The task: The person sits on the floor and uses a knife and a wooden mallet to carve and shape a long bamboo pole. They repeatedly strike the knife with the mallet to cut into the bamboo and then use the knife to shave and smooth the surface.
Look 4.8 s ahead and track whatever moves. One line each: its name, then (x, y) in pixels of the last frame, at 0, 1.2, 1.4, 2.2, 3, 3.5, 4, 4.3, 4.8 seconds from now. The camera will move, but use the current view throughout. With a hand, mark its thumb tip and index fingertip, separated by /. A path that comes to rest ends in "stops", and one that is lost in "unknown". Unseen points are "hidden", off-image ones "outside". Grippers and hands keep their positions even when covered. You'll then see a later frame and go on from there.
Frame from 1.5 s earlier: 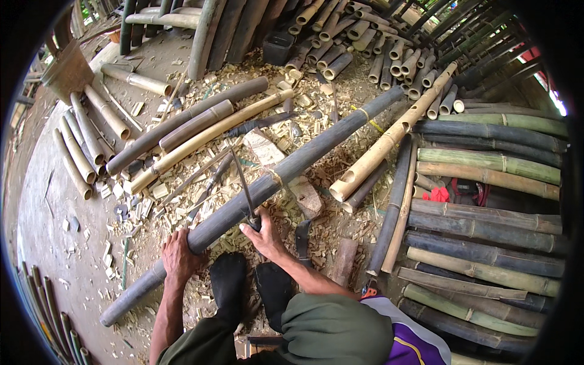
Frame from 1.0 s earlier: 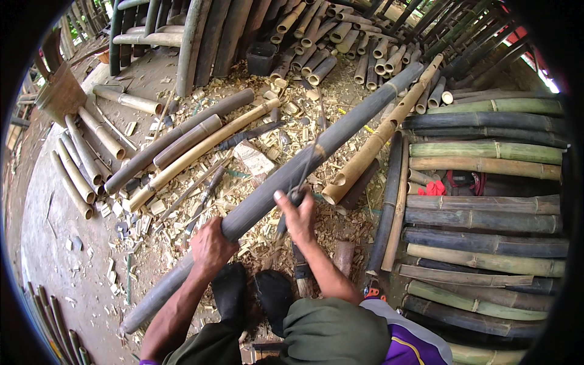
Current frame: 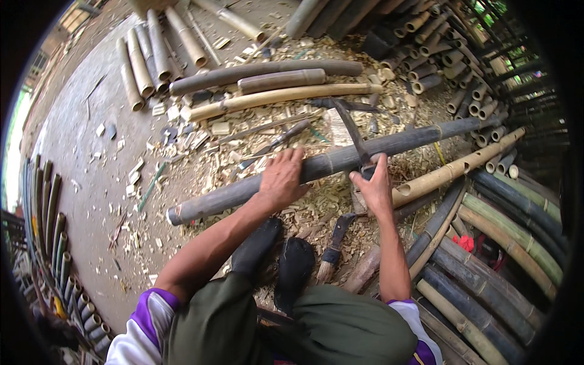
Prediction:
long dark bamboo pole with a notch hole: (342, 160) (344, 157) (352, 158) (351, 157) (355, 158) stops
curved machete with a black handle: (355, 137) (338, 152) (352, 155) (351, 157) (377, 147) (355, 148) (348, 151) (375, 147) (362, 146)
left hand: (307, 185)/(301, 149) (296, 181)/(287, 165) (299, 182)/(289, 166) (297, 190)/(289, 169) (295, 192)/(293, 171) (294, 194)/(287, 173) (288, 194)/(280, 170) stops
right hand: (355, 171)/(372, 162) (350, 175)/(358, 180) (361, 169)/(364, 177) (360, 176)/(365, 179) (376, 168)/(378, 175) (359, 174)/(364, 178) (359, 174)/(364, 179) (370, 170)/(372, 177) (365, 172)/(368, 177)

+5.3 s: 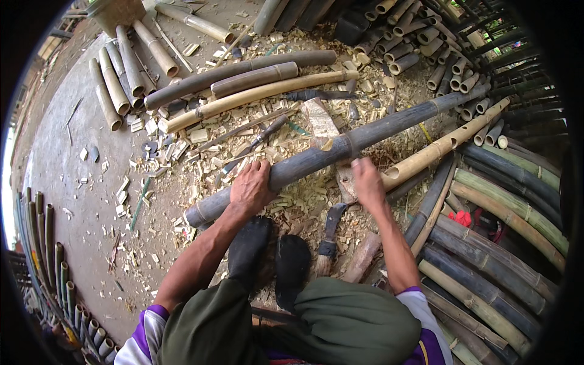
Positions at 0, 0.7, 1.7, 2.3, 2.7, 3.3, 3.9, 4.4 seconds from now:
long dark bamboo pole with a notch hole: (339, 148) (342, 149) (344, 146) (354, 137) (357, 141) (382, 116) (370, 104) (350, 95)
curved machete with a black handle: (350, 142) (360, 139) (367, 132) (372, 153) (376, 152) (422, 119) (402, 114) (391, 121)
left hand: (276, 190)/(266, 169) (280, 196)/(267, 170) (294, 183)/(285, 165) (226, 215)/(212, 189) (228, 216)/(217, 196) (233, 233)/(222, 206) (251, 207)/(241, 183) (251, 172)/(242, 151)
right hand: (354, 160)/(357, 167) (355, 162)/(360, 167) (361, 158)/(364, 165) (372, 128)/(372, 141) (379, 129)/(374, 131) (414, 100)/(408, 101) (394, 98)/(392, 102) (369, 136)/(376, 135)

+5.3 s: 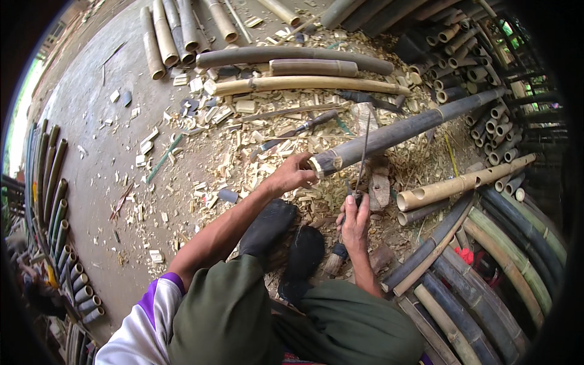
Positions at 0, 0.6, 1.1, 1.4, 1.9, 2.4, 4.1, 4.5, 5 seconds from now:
long dark bamboo pole with a notch hole: (415, 125) (418, 122) (421, 129) (445, 135) (464, 137) (467, 136) (448, 144) (444, 139) (445, 137)
curved machete with a black handle: (362, 164) (319, 166) (346, 162) (401, 174) (419, 159) (423, 158) (394, 175) (355, 177) (336, 174)
left hand: (315, 173)/(318, 158) (310, 164)/(314, 158) (319, 170)/(325, 165) (354, 171)/(352, 172) (370, 174)/(365, 188) (368, 179)/(368, 193) (346, 181)/(349, 179) (346, 176)/(345, 187) (352, 177)/(347, 193)
right hand: (350, 197)/(350, 194) (326, 196)/(339, 192) (352, 190)/(357, 194) (384, 202)/(393, 199) (395, 208)/(402, 201) (398, 205)/(404, 205) (381, 213)/(392, 209) (371, 209)/(382, 207) (367, 206)/(377, 203)

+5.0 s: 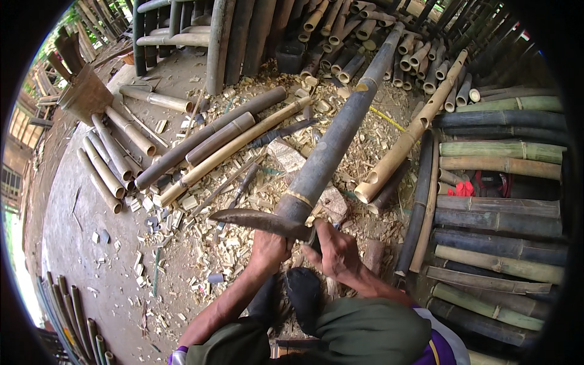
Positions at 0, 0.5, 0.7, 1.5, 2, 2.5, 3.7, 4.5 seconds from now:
long dark bamboo pole with a notch hole: (348, 120) (348, 119) (349, 118) (343, 123) (364, 139) (388, 123) hidden hidden
curved machete with a black handle: (269, 223) (274, 221) (283, 209) (349, 173) (356, 190) hidden hidden hidden
left hand: (289, 213)/(295, 229) (289, 226)/(294, 236) (290, 227)/(291, 239) (285, 232)/(283, 246) (278, 279)/(271, 277) (287, 283)/(284, 276) unknown
right hand: (313, 231)/(324, 220) (311, 229)/(323, 221) (311, 230)/(319, 219) (351, 183)/(361, 180) (346, 141)/(350, 142) (372, 142)/(383, 138) unknown

